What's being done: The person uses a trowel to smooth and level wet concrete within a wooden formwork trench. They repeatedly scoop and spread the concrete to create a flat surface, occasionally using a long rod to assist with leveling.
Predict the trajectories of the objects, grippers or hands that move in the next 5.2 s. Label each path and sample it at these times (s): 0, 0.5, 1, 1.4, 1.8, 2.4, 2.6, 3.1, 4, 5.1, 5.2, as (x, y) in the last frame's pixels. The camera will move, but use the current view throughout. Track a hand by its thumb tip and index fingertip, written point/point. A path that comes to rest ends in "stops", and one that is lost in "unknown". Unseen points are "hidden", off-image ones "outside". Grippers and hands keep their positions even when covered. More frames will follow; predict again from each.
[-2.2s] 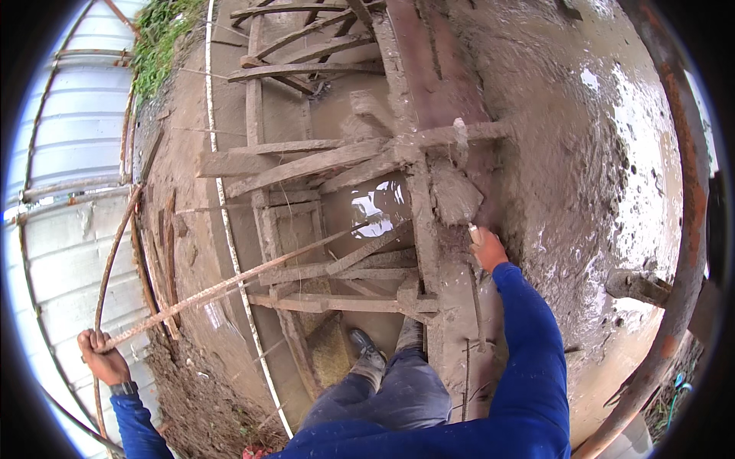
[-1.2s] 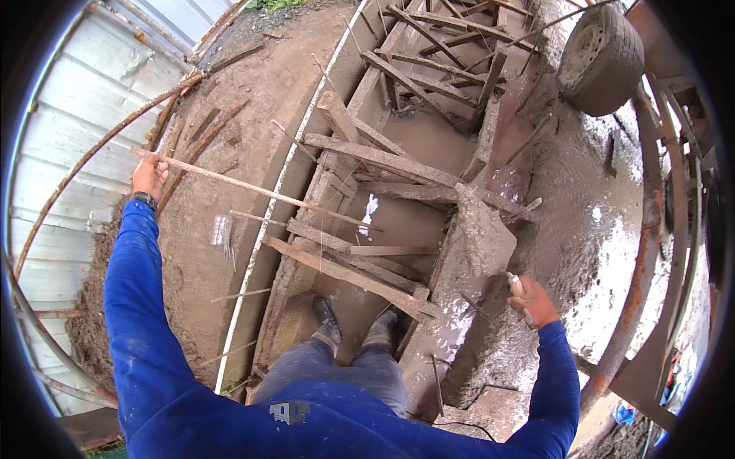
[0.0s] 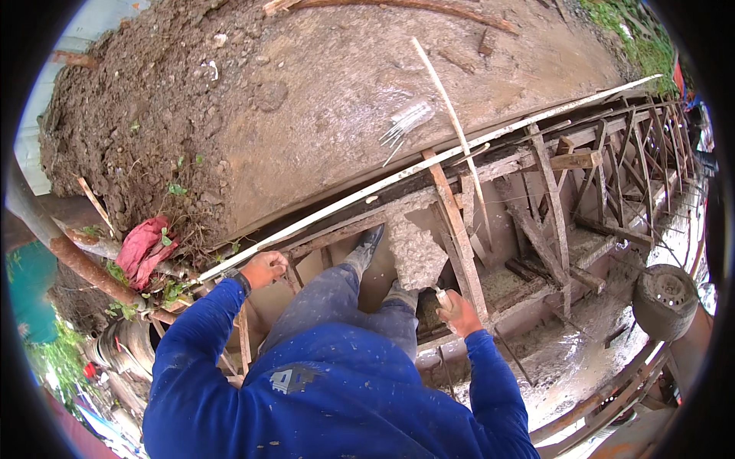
pointed trowel with wooden handle: (421, 262) (379, 230) (373, 223) (458, 281) (569, 358) (524, 342) (529, 320) (516, 301) (513, 301) (504, 309) (503, 309)
left hand: (283, 269)/(284, 267) (287, 298)/(290, 296) (291, 296)/(293, 295) (298, 279)/(297, 278) (308, 268)/(307, 266) (354, 291)/(352, 281) (355, 296)/(350, 288) (369, 308)/(361, 303) stops
right hand: (439, 312)/(448, 302) (392, 250)/(398, 260) (379, 240)/(381, 244) (468, 329)/(466, 315) (558, 390)/(549, 394) (511, 356)/(508, 358) (510, 334)/(512, 334) (504, 312)/(505, 311) (500, 311)/(503, 309) (492, 317)/(496, 317) (490, 317)/(495, 317)

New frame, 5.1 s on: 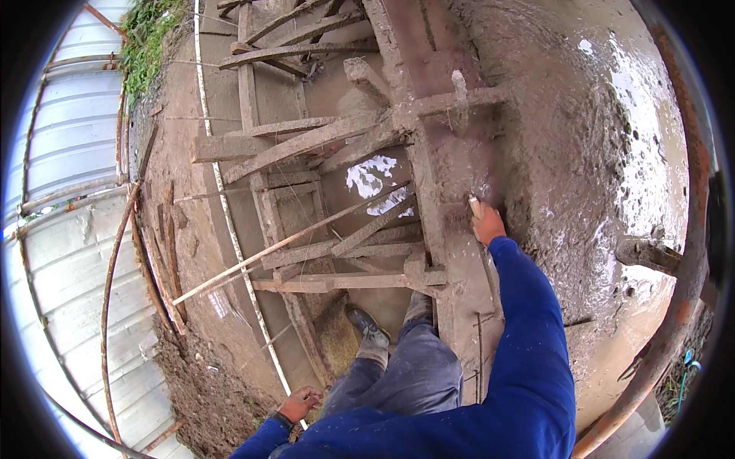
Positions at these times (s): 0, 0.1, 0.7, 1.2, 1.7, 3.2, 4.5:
pointed trowel with wooden handle: (471, 195) (472, 196) (466, 181) (468, 175) (477, 192) (297, 336) (282, 350)
left hand: (317, 397)/(320, 395) (317, 397)/(320, 396) (314, 393)/(318, 392) (322, 387)/(326, 385) (329, 379)/(332, 376) (344, 404)/(348, 403) (350, 400)/(352, 400)
right hand: (474, 220)/(480, 211) (474, 221)/(480, 212) (476, 223)/(482, 214) (489, 225)/(495, 216) (517, 249)/(525, 234) (320, 345)/(313, 332) (283, 377)/(297, 358)

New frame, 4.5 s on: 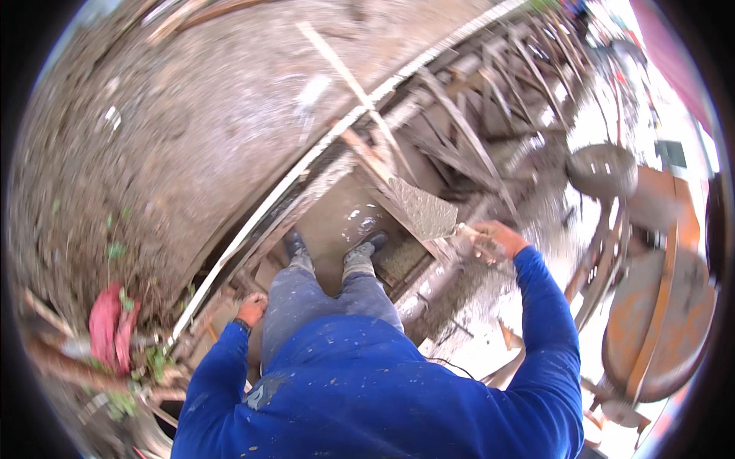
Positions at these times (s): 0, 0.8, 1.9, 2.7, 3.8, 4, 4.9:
pointed trowel with wooden handle: (431, 216) (517, 265) (431, 268) (424, 273) stops
left hand: (265, 301)/(267, 303) (349, 260)/(346, 259) (333, 275)/(330, 274) (349, 272)/(344, 272) (366, 264)/(361, 265) stops
right hand: (471, 240)/(464, 234) (513, 289)/(510, 290) (418, 283)/(422, 281) stops

